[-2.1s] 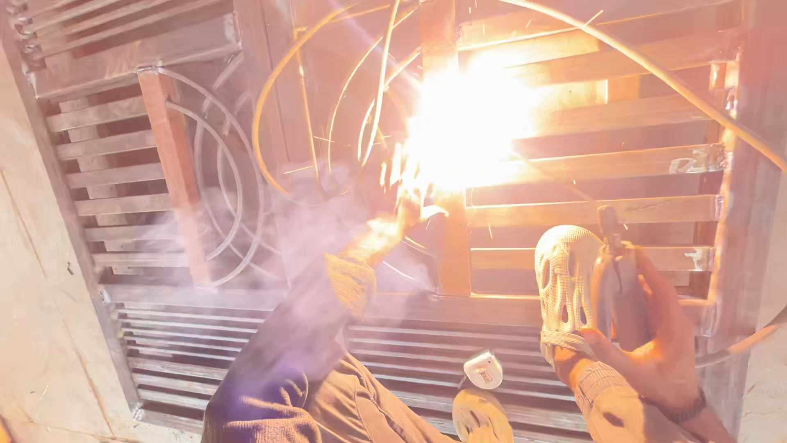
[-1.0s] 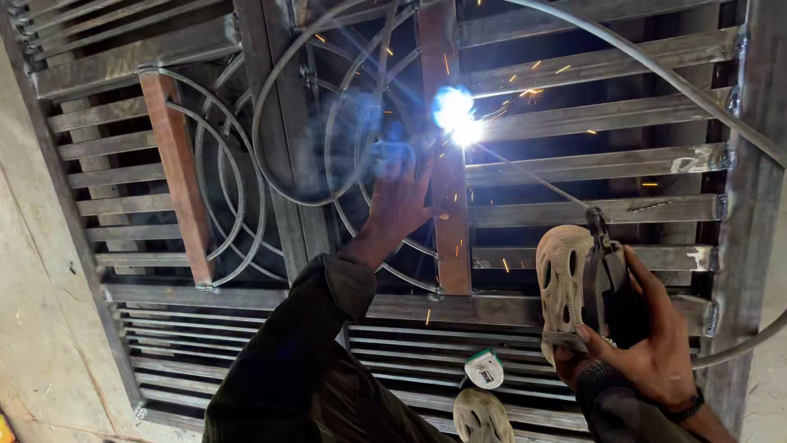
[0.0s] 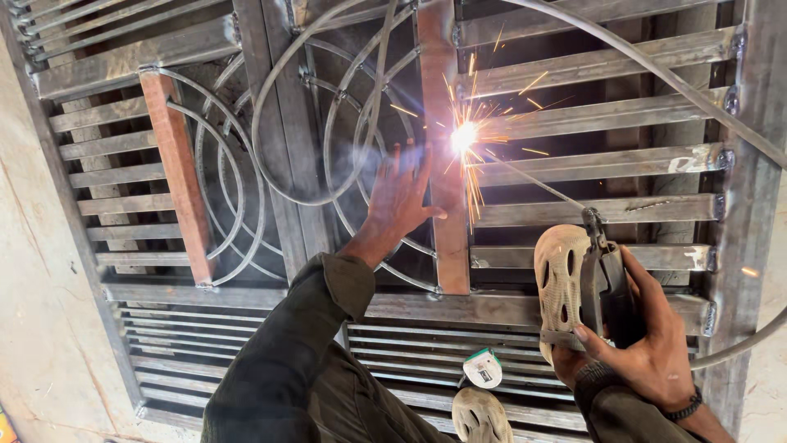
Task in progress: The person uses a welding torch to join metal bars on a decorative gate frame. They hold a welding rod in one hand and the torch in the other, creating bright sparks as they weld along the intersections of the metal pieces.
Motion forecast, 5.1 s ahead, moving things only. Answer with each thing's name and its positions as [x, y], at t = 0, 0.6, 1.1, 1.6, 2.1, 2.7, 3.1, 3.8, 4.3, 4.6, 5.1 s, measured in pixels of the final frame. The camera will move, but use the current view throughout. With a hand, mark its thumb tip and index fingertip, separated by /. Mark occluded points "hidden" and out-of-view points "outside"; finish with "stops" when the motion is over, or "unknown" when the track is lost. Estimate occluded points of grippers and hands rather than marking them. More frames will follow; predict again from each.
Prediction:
black electrode holder with welding rod: [605, 285] [602, 285] [611, 284] [603, 287] [606, 286] [603, 286] [604, 285] [683, 296] [768, 330] [651, 334] [582, 315]
left hand: [443, 221]/[426, 145] [444, 219]/[427, 145] [444, 218]/[427, 144] [443, 218]/[427, 151] [445, 219]/[431, 149] [446, 217]/[433, 148] [446, 218]/[428, 142] [448, 218]/[423, 146] [446, 215]/[417, 142] [445, 215]/[409, 147] [452, 191]/[415, 145]
right hand: [579, 331]/[627, 251] [574, 329]/[623, 248] [576, 329]/[629, 248] [574, 330]/[624, 250] [578, 329]/[628, 249] [576, 330]/[625, 250] [575, 328]/[625, 249] [620, 332]/[729, 263] [695, 371]/outside [609, 380]/[680, 307] [546, 359]/[607, 284]

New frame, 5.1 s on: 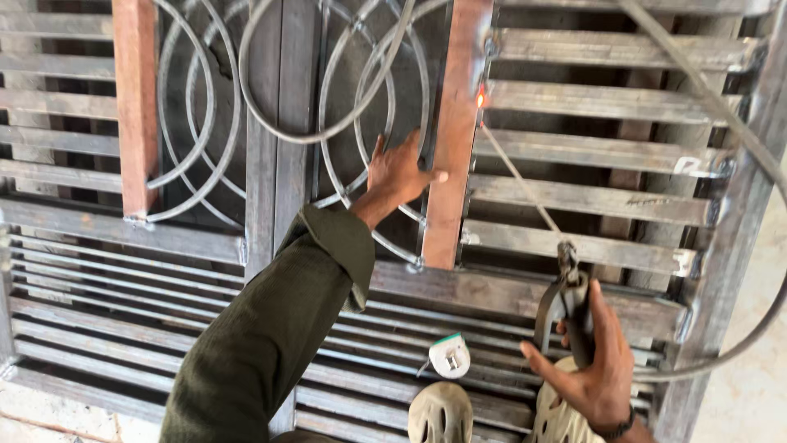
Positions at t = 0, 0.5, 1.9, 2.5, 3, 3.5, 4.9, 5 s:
black electrode holder with welding rod: [568, 308] [558, 295] stops
right hand: [527, 349]/[596, 279] [519, 335]/[585, 265] [521, 332]/[587, 263] [520, 332]/[586, 261] [521, 329]/[590, 265] stops

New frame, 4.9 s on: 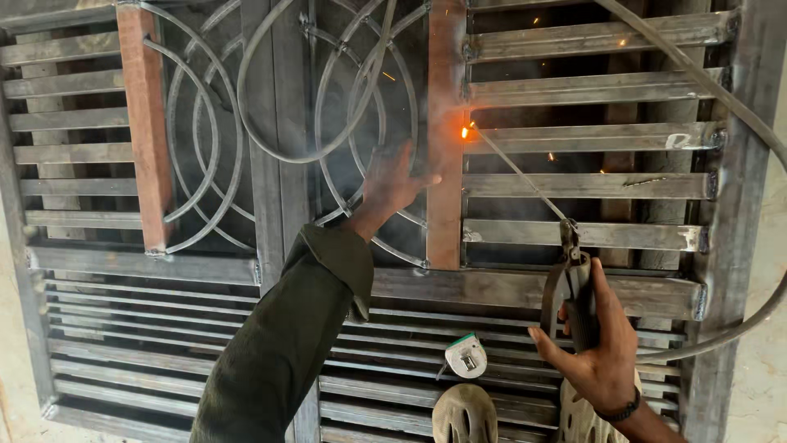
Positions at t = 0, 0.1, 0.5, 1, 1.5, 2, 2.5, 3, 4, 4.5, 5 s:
black electrode holder with welding rod: [574, 289] [569, 289] [561, 287] [568, 289] [563, 288] [568, 287] [560, 288] [557, 287] [571, 285] [559, 283] [560, 285]
right hand: [534, 330]/[599, 261] [531, 330]/[594, 261] [527, 329]/[586, 256] [531, 332]/[594, 263] [529, 331]/[588, 259] [530, 328]/[594, 259] [526, 330]/[586, 259] [524, 329]/[582, 259] [532, 326]/[595, 257] [526, 323]/[583, 254] [526, 326]/[587, 258]

